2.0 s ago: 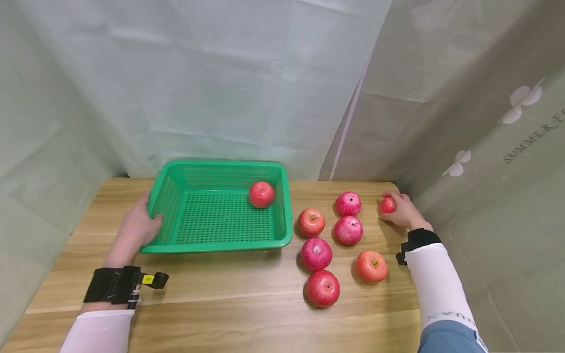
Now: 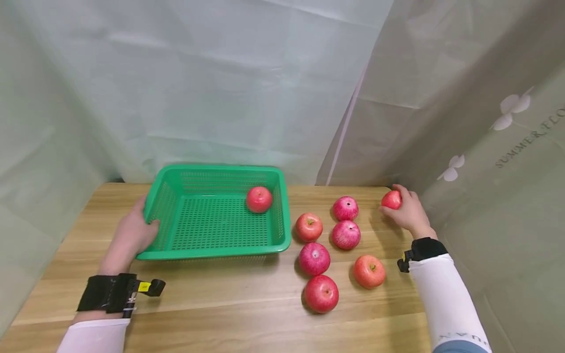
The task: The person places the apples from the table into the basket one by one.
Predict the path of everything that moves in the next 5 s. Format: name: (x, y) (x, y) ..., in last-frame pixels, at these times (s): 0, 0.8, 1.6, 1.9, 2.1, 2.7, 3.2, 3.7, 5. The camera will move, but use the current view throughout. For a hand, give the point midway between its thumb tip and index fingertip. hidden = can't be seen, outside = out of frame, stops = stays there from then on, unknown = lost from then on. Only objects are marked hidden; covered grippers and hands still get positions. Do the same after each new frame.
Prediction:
red apple: (392, 200) (380, 194) (347, 189) (340, 189) (332, 191) (318, 193) (305, 196) (284, 202) (258, 225)
right hand: (379, 197) (368, 192) (330, 189) (322, 188) (315, 189) (303, 190) (288, 194) (265, 203) (243, 231)

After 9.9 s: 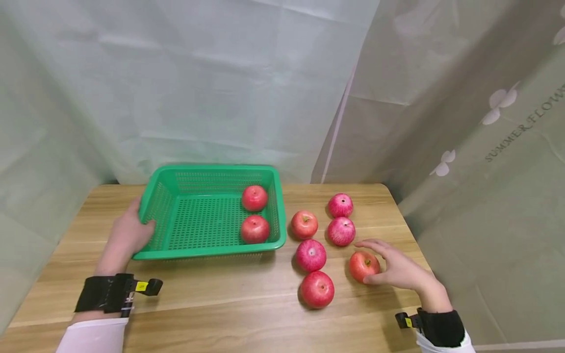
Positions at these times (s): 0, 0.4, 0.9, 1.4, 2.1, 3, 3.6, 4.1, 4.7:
orange-red apple: (364, 267) (364, 267) (361, 267) (360, 267) (359, 267) (360, 266) (363, 263) (367, 258) (371, 253)
right hand: (351, 263) (345, 269) (342, 270) (343, 269) (343, 269) (343, 267) (347, 265) (352, 260) (355, 253)

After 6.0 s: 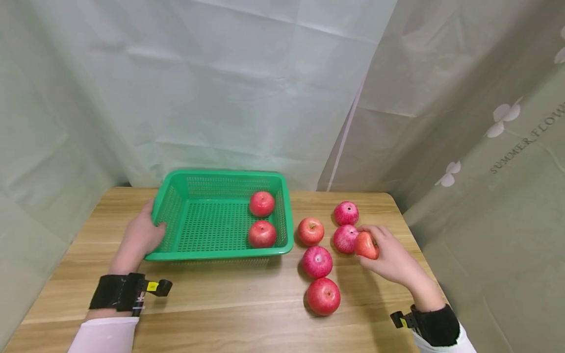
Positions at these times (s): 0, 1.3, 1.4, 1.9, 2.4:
orange-red apple: (367, 246) (333, 230) (329, 228) (313, 221) (296, 213)
right hand: (349, 244) (315, 230) (312, 229) (296, 221) (279, 214)

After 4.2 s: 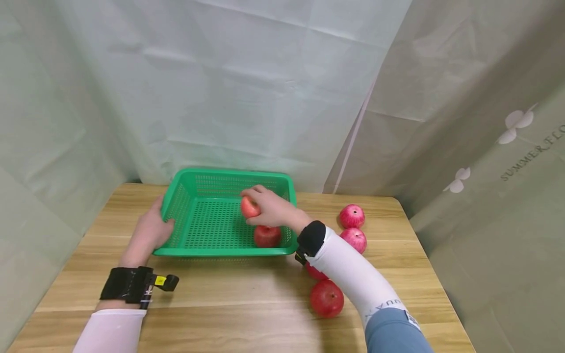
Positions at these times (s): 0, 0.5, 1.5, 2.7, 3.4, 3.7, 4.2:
orange-red apple: (251, 207) (247, 211) (245, 218) stops
right hand: (233, 209) (230, 212) (228, 219) (227, 218) (229, 212) (232, 212) (245, 207)

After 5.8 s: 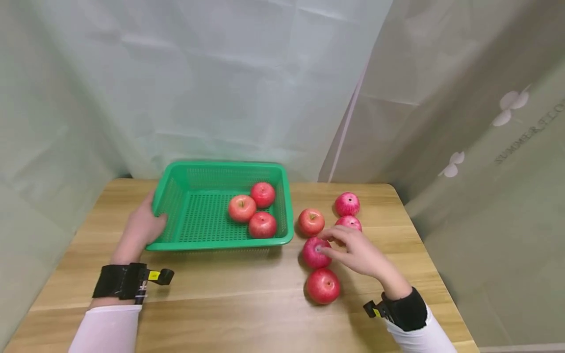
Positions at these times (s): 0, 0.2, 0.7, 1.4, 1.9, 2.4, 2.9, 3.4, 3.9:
red apple: (322, 286) (322, 286) (322, 286) (322, 286) (323, 295) stops
right hand: (310, 248) (315, 259) (316, 284) (310, 295) (304, 304) stops

